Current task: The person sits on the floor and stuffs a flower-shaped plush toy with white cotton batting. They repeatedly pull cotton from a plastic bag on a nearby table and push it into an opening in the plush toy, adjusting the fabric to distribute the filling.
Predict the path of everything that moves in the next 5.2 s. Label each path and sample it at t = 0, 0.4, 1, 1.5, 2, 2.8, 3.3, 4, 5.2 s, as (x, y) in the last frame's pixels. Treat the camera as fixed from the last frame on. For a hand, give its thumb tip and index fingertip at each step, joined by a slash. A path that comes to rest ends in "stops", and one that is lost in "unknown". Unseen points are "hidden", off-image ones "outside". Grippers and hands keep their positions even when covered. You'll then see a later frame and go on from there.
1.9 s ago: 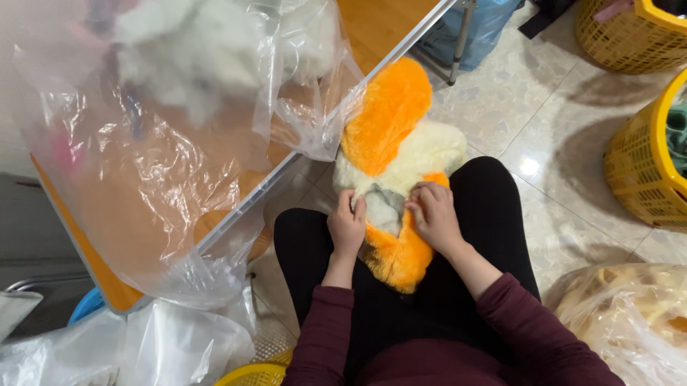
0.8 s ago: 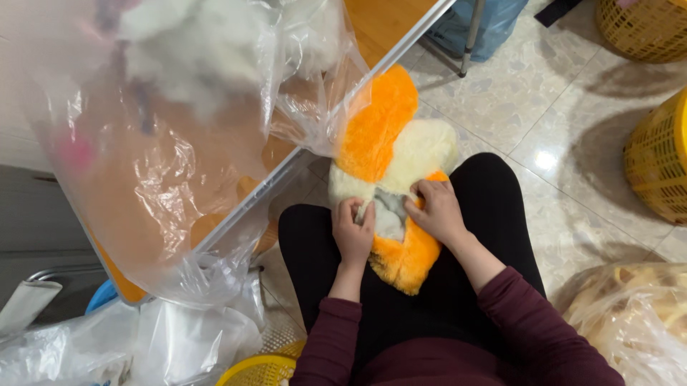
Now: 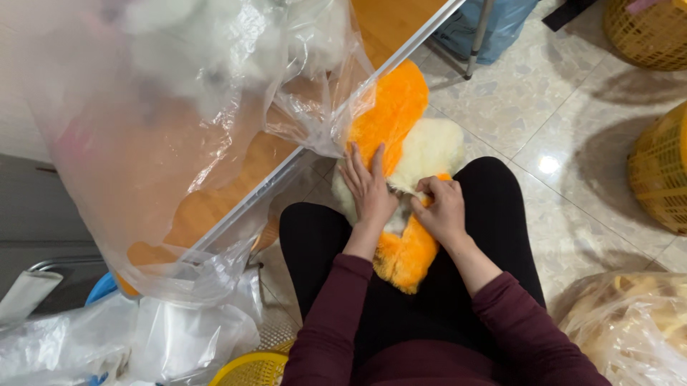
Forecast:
small tuft of white cotton: hidden hidden hidden hidden hidden (258, 129) (272, 157) (311, 181) (399, 203)
left hand: (399, 189)/(379, 148) (408, 197)/(373, 160) (343, 185)/(304, 176) (281, 55)/(281, 37) (277, 122)/(260, 106) (297, 144)/(244, 120) (291, 173)/(277, 177) (310, 186)/(306, 187) (391, 203)/(397, 172)

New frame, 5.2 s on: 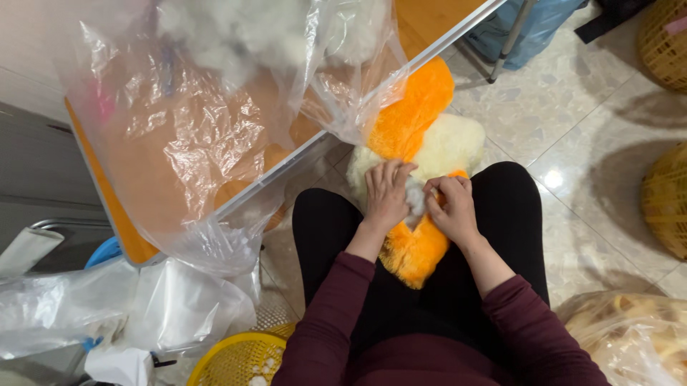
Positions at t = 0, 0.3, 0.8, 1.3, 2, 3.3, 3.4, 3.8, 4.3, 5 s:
left hand: (404, 195)/(416, 165) (407, 167)/(409, 153) (407, 195)/(413, 154) (414, 163)/(419, 160) (415, 173)/(426, 155) (386, 182)/(390, 169) (350, 166)/(348, 158) (327, 80)/(315, 66) (337, 80)/(324, 69) (306, 167)/(298, 173)

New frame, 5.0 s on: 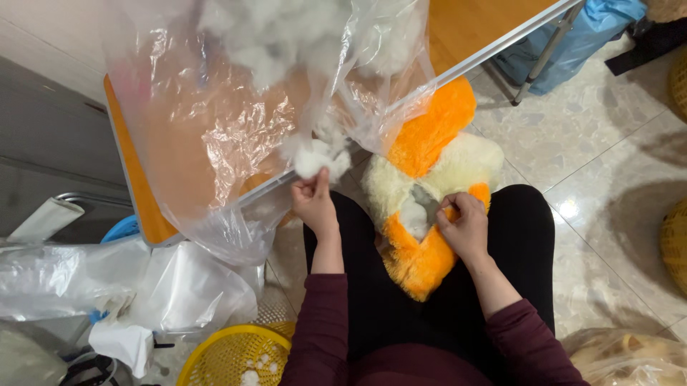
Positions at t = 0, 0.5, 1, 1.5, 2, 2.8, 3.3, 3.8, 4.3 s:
larger clump of white cotton: (317, 152) (360, 180) (424, 186) (432, 195) (424, 200) (431, 215) (425, 216) (420, 213) (418, 213)
left hand: (322, 170)/(314, 175) (353, 195)/(356, 187) (431, 226)/(432, 215) (428, 218)/(427, 191) (419, 218)/(426, 205) (416, 204)/(420, 203) (412, 223)/(417, 214) (416, 189)/(425, 165) (417, 175)/(417, 173)
right hand: (440, 213)/(445, 206) (441, 211)/(445, 206) (436, 211)/(448, 195) (445, 208)/(451, 192) (430, 220)/(435, 196) (441, 221)/(442, 197) (442, 214)/(440, 194) (427, 228)/(434, 195) (413, 227)/(426, 195)

